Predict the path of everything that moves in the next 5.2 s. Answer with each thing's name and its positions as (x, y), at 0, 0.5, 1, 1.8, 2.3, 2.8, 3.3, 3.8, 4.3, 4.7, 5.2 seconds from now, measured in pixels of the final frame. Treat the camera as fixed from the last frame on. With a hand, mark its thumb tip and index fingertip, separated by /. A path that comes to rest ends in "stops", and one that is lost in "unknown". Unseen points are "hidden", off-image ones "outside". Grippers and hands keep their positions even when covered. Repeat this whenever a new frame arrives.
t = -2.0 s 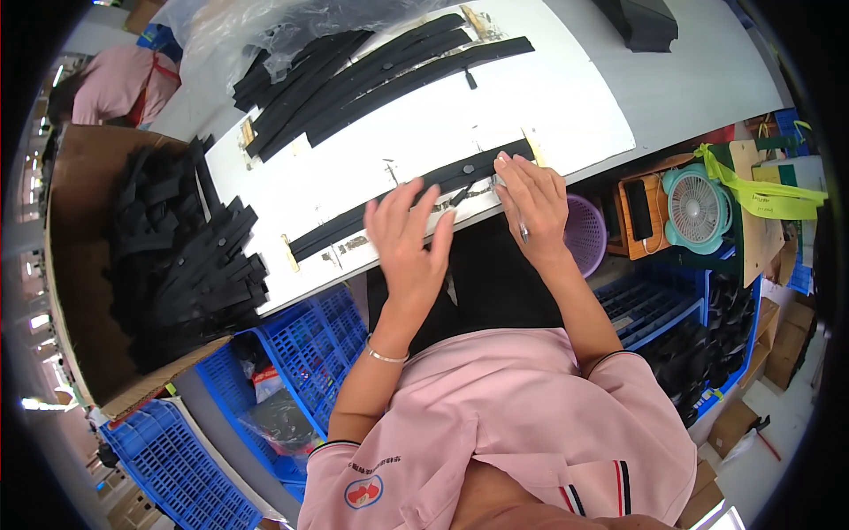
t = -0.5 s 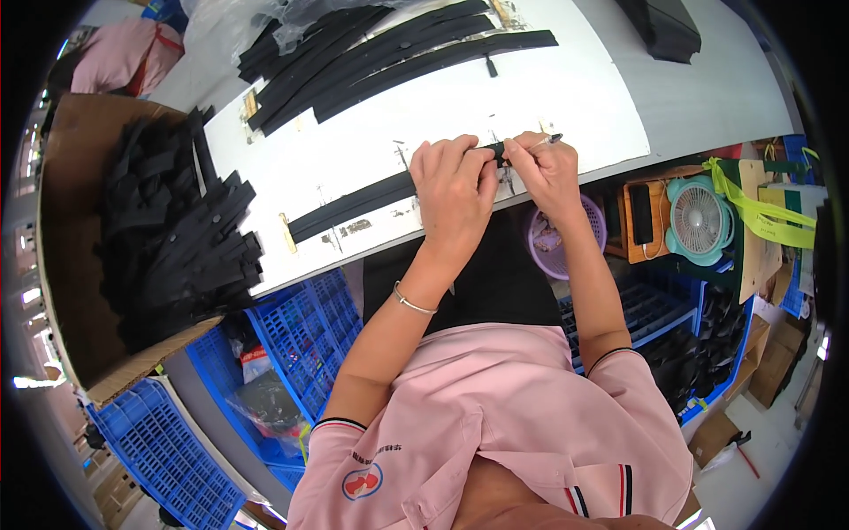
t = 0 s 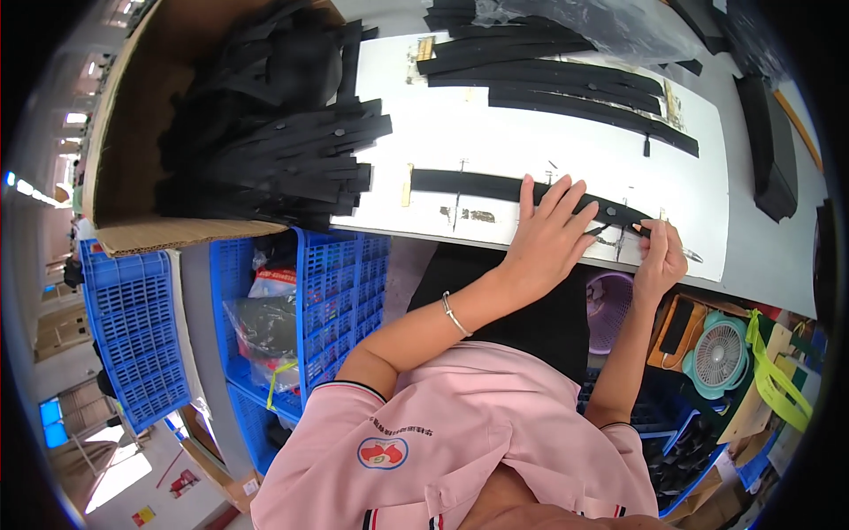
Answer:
marking pen: (666, 242) (673, 236) (666, 232) (668, 231) (610, 266) (624, 278) (647, 279) (646, 270) (520, 183) (511, 190) (508, 197)
black zipper strip: (533, 192) (545, 146) stops
black zipper strip: hidden hidden hidden (428, 154) (493, 192) (525, 196) (537, 204) (530, 209) (535, 204) stops
left hand: (588, 240)/(593, 210) (468, 199)/(496, 177) (317, 164)/(320, 152) (508, 168)/(515, 160) (572, 232)/(588, 217) (522, 223)/(541, 216) (505, 241)/(500, 193) (469, 240)/(444, 191) (478, 239)/(449, 188) stops
right hand: (657, 224)/(644, 223) (668, 220)/(662, 199) (653, 210)/(648, 193) (658, 214)/(655, 196) (601, 238)/(606, 222) (624, 252)/(625, 236) (640, 256)/(648, 243) (636, 240)/(634, 223) (491, 174)/(487, 176) (481, 183)/(482, 180) (473, 194)/(476, 194)

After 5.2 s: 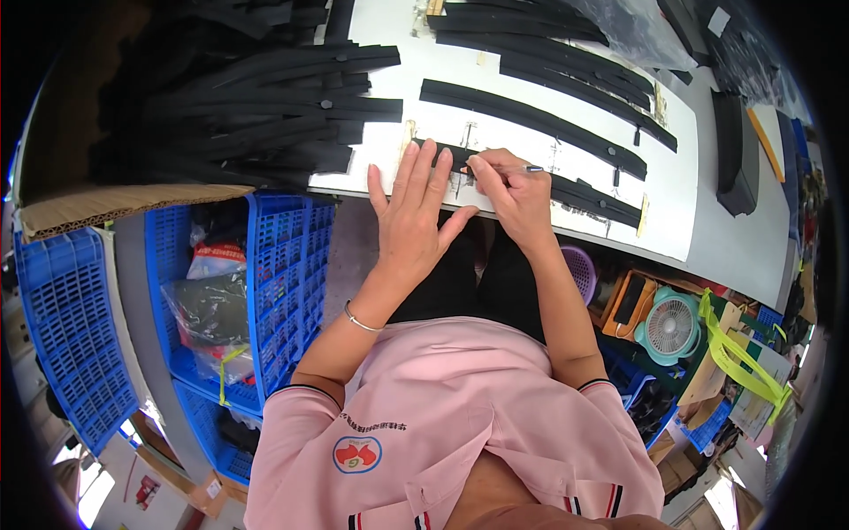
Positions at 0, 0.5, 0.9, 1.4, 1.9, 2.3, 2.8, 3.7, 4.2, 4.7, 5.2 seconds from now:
marking pen: (508, 168) (552, 185) (584, 186) (581, 188) (571, 187) (642, 206) (632, 204) (624, 206) (649, 218) stops
black zipper strip: (535, 182) (527, 179) (531, 181) (529, 182) (528, 181) (523, 179) (522, 181) (516, 178) (530, 133) (542, 121) (542, 121)
left hand: (467, 211)/(446, 154) (461, 210)/(440, 156) (461, 211)/(439, 155) (529, 196)/(536, 183) (526, 194)/(533, 183) (521, 193)/(528, 184) (591, 210)/(598, 201) (584, 207)/(594, 198) (582, 186)/(588, 154) (362, 125)/(366, 100) (438, 125)/(433, 115)
right hand: (472, 162)/(472, 163) (527, 168)/(518, 174) (562, 169)/(556, 177) (560, 172)/(555, 178) (553, 182)/(550, 193) (632, 191)/(619, 194) (619, 190)/(609, 192) (609, 200)/(604, 207) (643, 201)/(632, 193) (640, 195)/(634, 180) (637, 192)/(631, 179)

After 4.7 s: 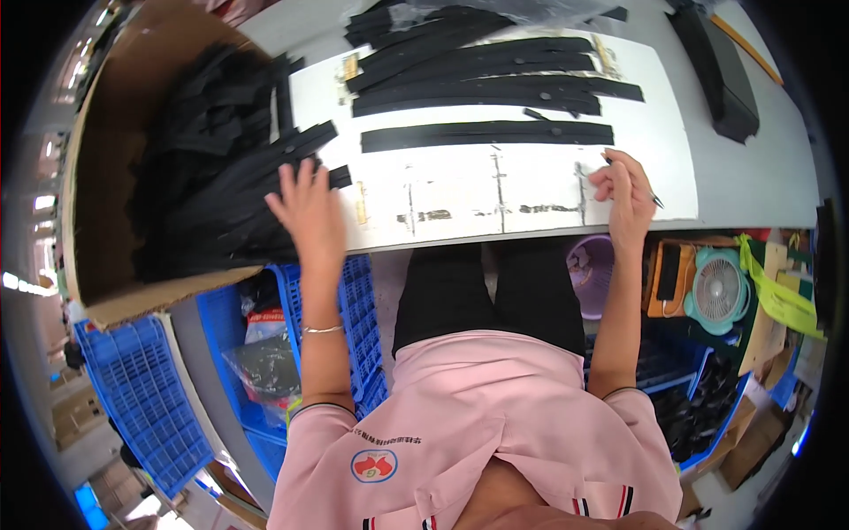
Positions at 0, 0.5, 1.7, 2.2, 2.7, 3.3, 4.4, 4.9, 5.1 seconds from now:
marking pen: (634, 183) (632, 182) (619, 205) (458, 173) (451, 181) (511, 177) (530, 172) (530, 177) (520, 178)
black zipper strip: hidden (301, 195) (481, 190) (484, 188) (482, 190) (483, 188) stops
left hand: (334, 193)/(330, 171) (389, 174)/(381, 167) (435, 235)/(406, 197) (437, 235)/(407, 196) (438, 235)/(407, 197) (434, 235)/(406, 199) (488, 199)/(487, 189) stops
right hand: (615, 165)/(604, 152) (608, 164)/(599, 152) (596, 188)/(592, 172) (427, 182)/(428, 178) (423, 192)/(427, 188) (476, 180)/(475, 182) (505, 171)/(509, 174) (506, 184)/(509, 190) (505, 188)/(508, 193)

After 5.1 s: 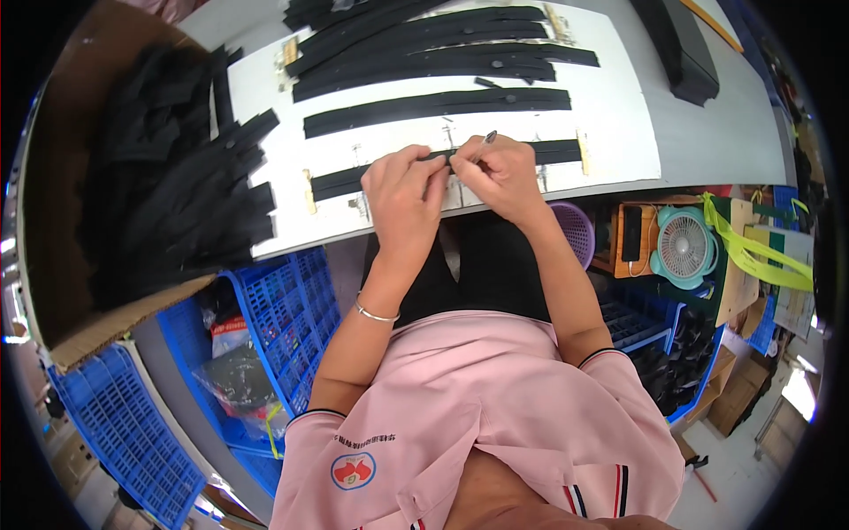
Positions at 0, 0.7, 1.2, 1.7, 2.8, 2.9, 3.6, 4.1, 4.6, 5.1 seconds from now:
marking pen: (478, 148) (571, 139) (561, 139) (554, 145) (595, 142) (597, 142) (594, 142) (587, 145) (559, 208) (585, 192)
black zipper strip: (446, 162) (455, 165) (455, 163) (454, 162) (433, 52) stops
black zipper strip: hidden hidden hidden hidden hidden hidden hidden (350, 153) (426, 153) (447, 156)
left hand: (441, 173)/(439, 164) (488, 174)/(488, 162) (522, 163)/(523, 154) (522, 163)/(523, 153) (394, 129)/(406, 101) (338, 157)/(347, 125) (246, 162)/(236, 140) (427, 159)/(429, 132) (486, 198)/(468, 146) (424, 212)/(391, 166)
right hand: (463, 160)/(466, 165) (546, 134)/(541, 138) (539, 135)/(540, 140) (537, 147)/(539, 153) (579, 134)/(569, 134) (577, 133)/(568, 133) (572, 130)/(563, 128) (564, 130)/(559, 118) (543, 189)/(552, 159) (568, 170)/(574, 140)

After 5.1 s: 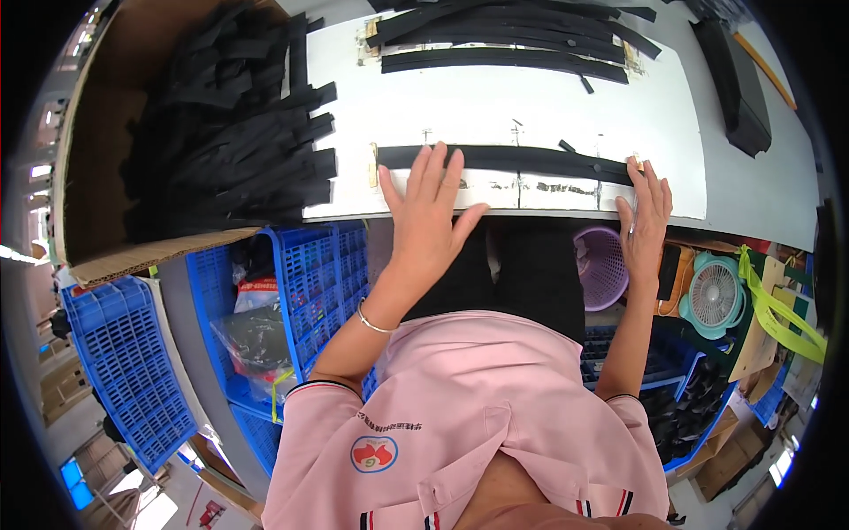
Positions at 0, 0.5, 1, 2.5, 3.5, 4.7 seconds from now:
marking pen: (633, 219) (636, 214) (480, 144) (560, 152) (580, 170) (627, 169)
left hand: (479, 207)/(455, 157) (442, 210)/(420, 162) (448, 210)/(422, 161) (456, 210)/(420, 157) (507, 216)/(499, 171) (578, 177)/(581, 165)
right hand: (620, 194)/(630, 166) (621, 191)/(629, 164) (454, 146)/(446, 145) (538, 141)/(531, 149) (563, 163)/(551, 177) (608, 156)/(599, 160)

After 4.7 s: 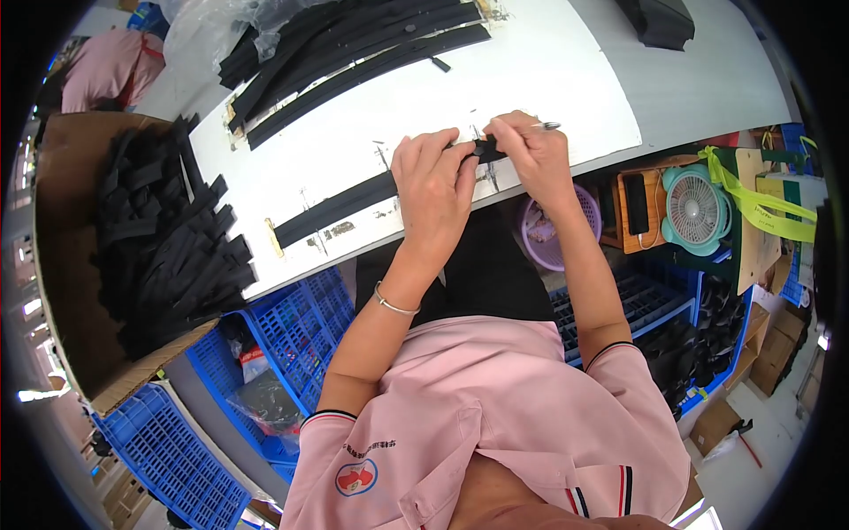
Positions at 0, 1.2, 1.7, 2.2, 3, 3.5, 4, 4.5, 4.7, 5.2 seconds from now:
marking pen: (523, 130) (554, 126) (548, 125) (516, 159) (548, 188) (533, 173) (350, 181) (349, 188) (348, 194) (430, 154)
black zipper strip: (393, 183) (375, 123) stops
black zipper strip: hidden hidden hidden (314, 222) (394, 174) (386, 186) stops
left hand: (471, 162)/(469, 150) (422, 146)/(402, 109) (228, 276)/(219, 257) (416, 196)/(411, 168) (365, 230)/(324, 199) (359, 248)/(312, 218) stops
right hand: (495, 127)/(490, 134) (534, 113)/(517, 118) (526, 113)/(511, 115) (492, 142)/(485, 120) (539, 158)/(535, 137) (507, 148)/(500, 125) (323, 196)/(326, 192) (326, 200)/(331, 198) (324, 209)/(331, 210) (397, 154)/(397, 162)

